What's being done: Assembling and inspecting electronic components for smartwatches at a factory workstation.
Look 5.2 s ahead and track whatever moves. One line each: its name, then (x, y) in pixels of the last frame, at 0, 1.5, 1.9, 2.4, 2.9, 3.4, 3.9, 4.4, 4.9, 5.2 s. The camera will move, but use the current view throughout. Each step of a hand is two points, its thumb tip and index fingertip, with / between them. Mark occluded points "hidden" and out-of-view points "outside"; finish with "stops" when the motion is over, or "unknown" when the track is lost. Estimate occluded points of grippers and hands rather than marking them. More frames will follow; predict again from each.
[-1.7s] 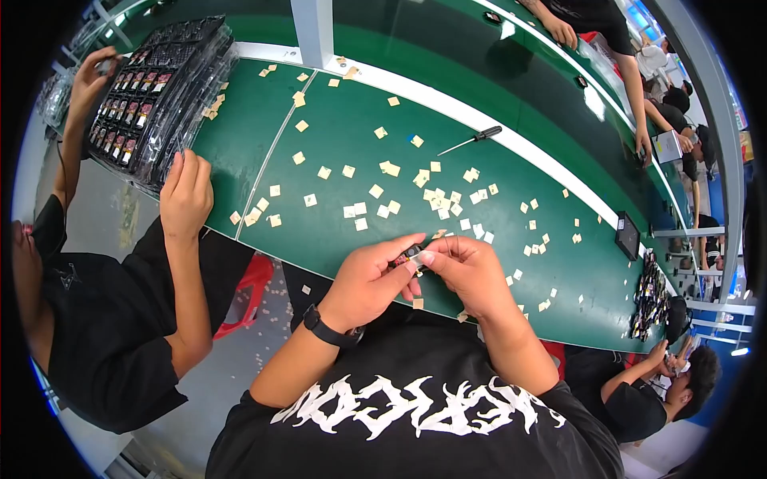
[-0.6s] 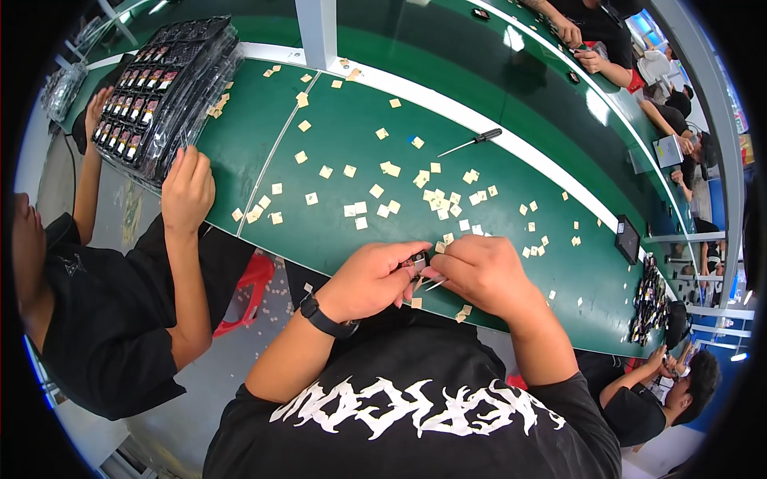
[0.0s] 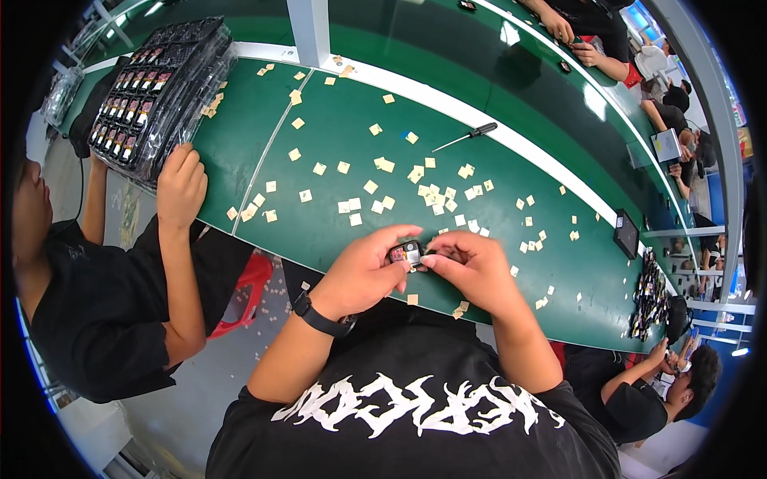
black smartwatch case with battery: (405, 254) (413, 256) (404, 239) (397, 237) (233, 180) (233, 171) (233, 160) hidden hidden hidden
black smartwatch case with battery: hidden hidden hidden hidden hidden hidden hidden (613, 278) (480, 264) (471, 267)
metal tweezers: (434, 253) hidden hidden hidden (586, 269) (629, 281) (618, 294) (601, 312) (530, 285) (504, 284)
left hand: (404, 265)/(419, 236) (402, 273)/(419, 244) (399, 253)/(405, 221) (393, 252)/(403, 223) (226, 178)/(226, 173) (198, 163)/(180, 170) (257, 177)/(237, 166) (502, 283)/(506, 266) (478, 274)/(481, 254) (465, 275)/(467, 260)
right hand: (427, 264)/(434, 249) (422, 258)/(426, 264) (412, 275)/(415, 247) (399, 275)/(405, 238) (585, 271)/(589, 265) (628, 282)/(634, 281) (635, 285)/(635, 290) (610, 296)/(614, 297) (526, 291)/(528, 276) (497, 282)/(503, 294)

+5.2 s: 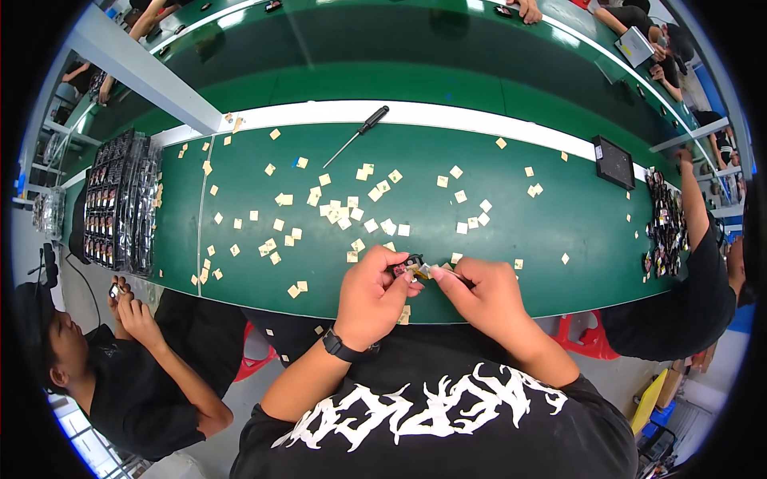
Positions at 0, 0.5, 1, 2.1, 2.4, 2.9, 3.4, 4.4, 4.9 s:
black smartwatch case with battery: (410, 266) (413, 262) (420, 265) (406, 261) (404, 260) (405, 263) (399, 263) (384, 256) (382, 252)
metal tweezers: (453, 274) (443, 270) (437, 274) (432, 258) (437, 257) (449, 246) (436, 251) (403, 291) (402, 290)
left hand: (407, 275)/(406, 259) (406, 273)/(410, 255) (405, 277)/(411, 261) (402, 269)/(406, 243) (401, 270)/(409, 246) (398, 275)/(407, 247) (394, 273)/(402, 244) (381, 268)/(377, 239) (376, 260)/(374, 231)
right hand: (441, 276)/(458, 285) (444, 277)/(451, 272) (437, 282)/(446, 281) (423, 273)/(426, 273) (418, 267)/(416, 266) (414, 264)/(424, 261) (405, 274)/(421, 257) (394, 294)/(394, 251) (392, 296)/(393, 246)

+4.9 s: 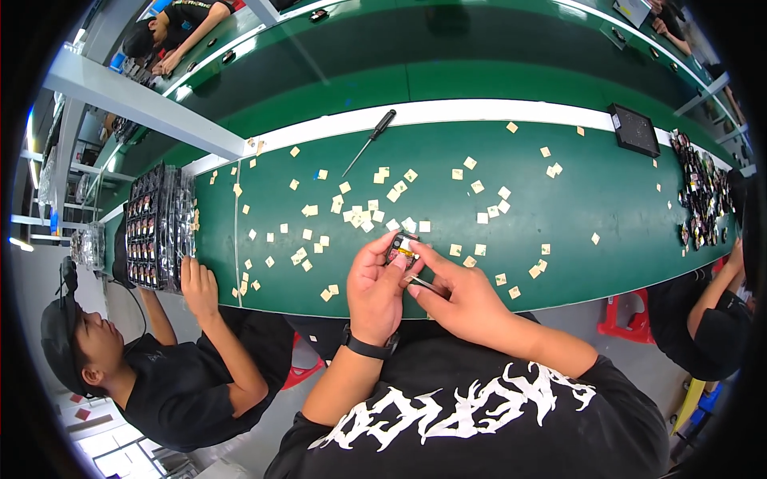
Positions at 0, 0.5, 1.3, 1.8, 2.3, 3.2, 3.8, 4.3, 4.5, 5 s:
black smartwatch case with battery: (404, 250) (407, 251) (257, 243) (243, 256) (223, 274) hidden hidden hidden hidden hidden
black smartwatch case with battery: hidden hidden hidden hidden hidden hidden hidden (487, 295) (444, 278) (426, 268)
metal tweezers: (428, 286) hidden hidden hidden hidden hidden hidden hidden (499, 303) (466, 283)
left hand: (400, 259)/(396, 231) (404, 266)/(399, 230) (253, 248)/(246, 236) (222, 255)/(204, 254) (266, 335)/(276, 238) (455, 316)/(473, 241) (451, 284)/(456, 254) (494, 317)/(486, 268) (457, 300)/(443, 260) (436, 282)/(426, 241)
right hand: (418, 292)/(416, 244) (439, 279)/(429, 254) (650, 224)/(655, 230) (680, 210)/(694, 210) (683, 191)/(692, 199) (673, 183)/(683, 186) (687, 186)/(691, 187) (499, 288)/(504, 282) (493, 272)/(482, 291) (477, 297)/(483, 290)

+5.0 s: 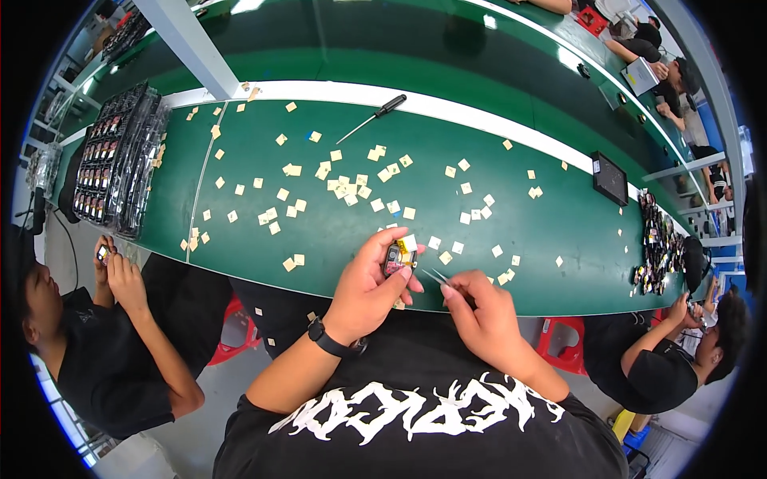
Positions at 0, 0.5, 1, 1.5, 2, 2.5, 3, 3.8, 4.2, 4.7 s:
black smartwatch case with battery: (400, 256) (406, 263) (401, 262) (402, 268) (399, 264) (400, 266) (401, 261) (406, 264) (408, 265) (296, 221)
metal tweezers: (437, 278) (430, 272) (448, 258) (438, 275) (442, 270) (441, 263) (442, 242) (638, 262) (642, 265) (640, 268)
left hand: (409, 271)/(404, 230) (408, 276)/(411, 231) (405, 272)/(407, 228) (406, 276)/(410, 232) (404, 276)/(411, 235) (406, 281)/(418, 237) (405, 282)/(417, 235) (399, 288)/(414, 239) (398, 290)/(417, 237) (297, 227)/(293, 200)
right hand: (448, 294)/(453, 288) (440, 283)/(451, 280) (443, 273)/(446, 270) (432, 279)/(427, 265) (430, 277)/(429, 266) (424, 276)/(421, 270) (417, 262)/(421, 251) (635, 265)/(644, 264) (639, 265)/(646, 263) (640, 276)/(645, 276)

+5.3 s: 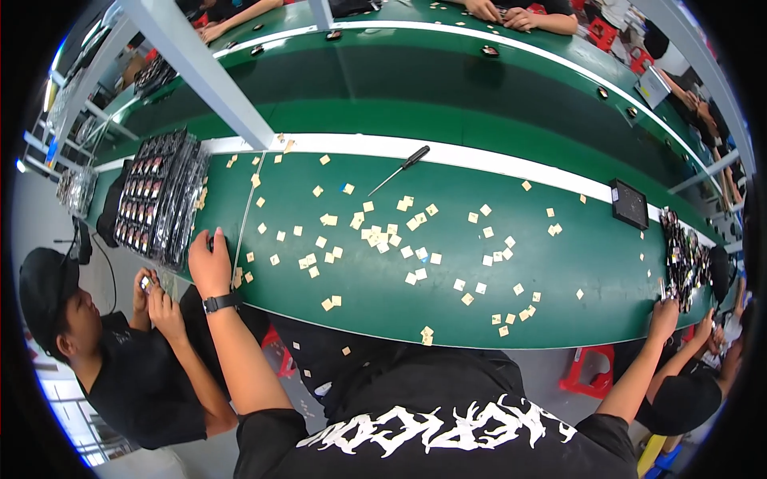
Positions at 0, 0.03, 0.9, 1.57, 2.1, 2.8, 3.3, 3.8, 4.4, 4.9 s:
black smartwatch case with battery: (211, 243) (211, 242) (226, 248) (226, 248) (226, 248) hidden hidden hidden hidden hidden
black smartwatch case with battery: hidden hidden (434, 299) (438, 310) (440, 315) (445, 313) (450, 318) (460, 321) (506, 329) (503, 330)
metal tweezers: (663, 292) (662, 293) (461, 318) (501, 313) (496, 325) (481, 339) (497, 327) (501, 338) (517, 347) (518, 352)
left hand: (218, 233)/(207, 233) (219, 232)/(206, 232) (435, 306)/(439, 273) (444, 317)/(445, 297) (442, 322)/(442, 306) (446, 329)/(456, 297) (442, 328)/(453, 295) (456, 342)/(469, 296) (464, 355)/(482, 309) (490, 345)/(505, 311)
right hand: (661, 304)/(665, 304) (661, 304)/(665, 304) (465, 326)/(473, 314) (489, 314)/(507, 325) (481, 330)/(505, 332) (471, 346)/(472, 333) (476, 328)/(512, 333) (477, 348)/(485, 306) (506, 348)/(517, 315) (503, 349)/(517, 312)

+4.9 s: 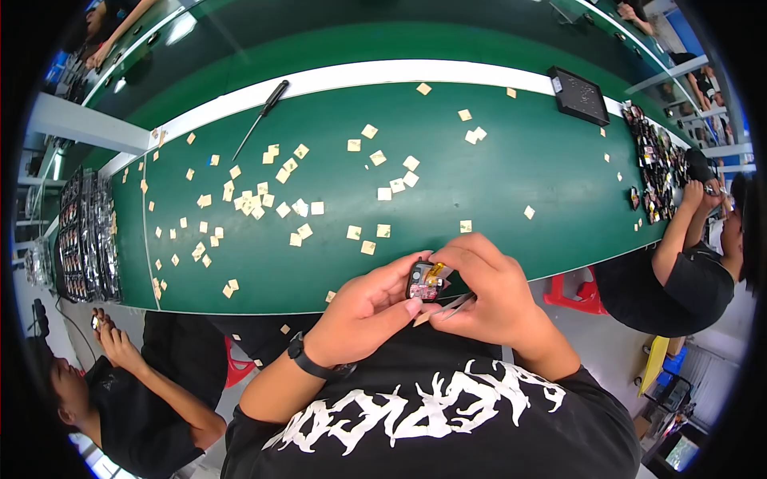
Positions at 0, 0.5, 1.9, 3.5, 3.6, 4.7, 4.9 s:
black smartwatch case with battery: (425, 280) (405, 275) (398, 269) stops
metal tweezers: (449, 307) (455, 283) (424, 262) (443, 268) (443, 268) (455, 264) (444, 282)
left hand: (412, 301)/(426, 253) (401, 294)/(404, 251) (397, 280)/(399, 242) (392, 278)/(403, 236) (392, 278)/(402, 236) (394, 272)/(410, 257) (393, 272)/(408, 259)
right hand: (431, 303)/(435, 256) (437, 290)/(473, 279) (451, 265)/(446, 254) (429, 274)/(413, 256) (429, 274)/(413, 256) (424, 276)/(423, 268) (422, 279)/(415, 265)

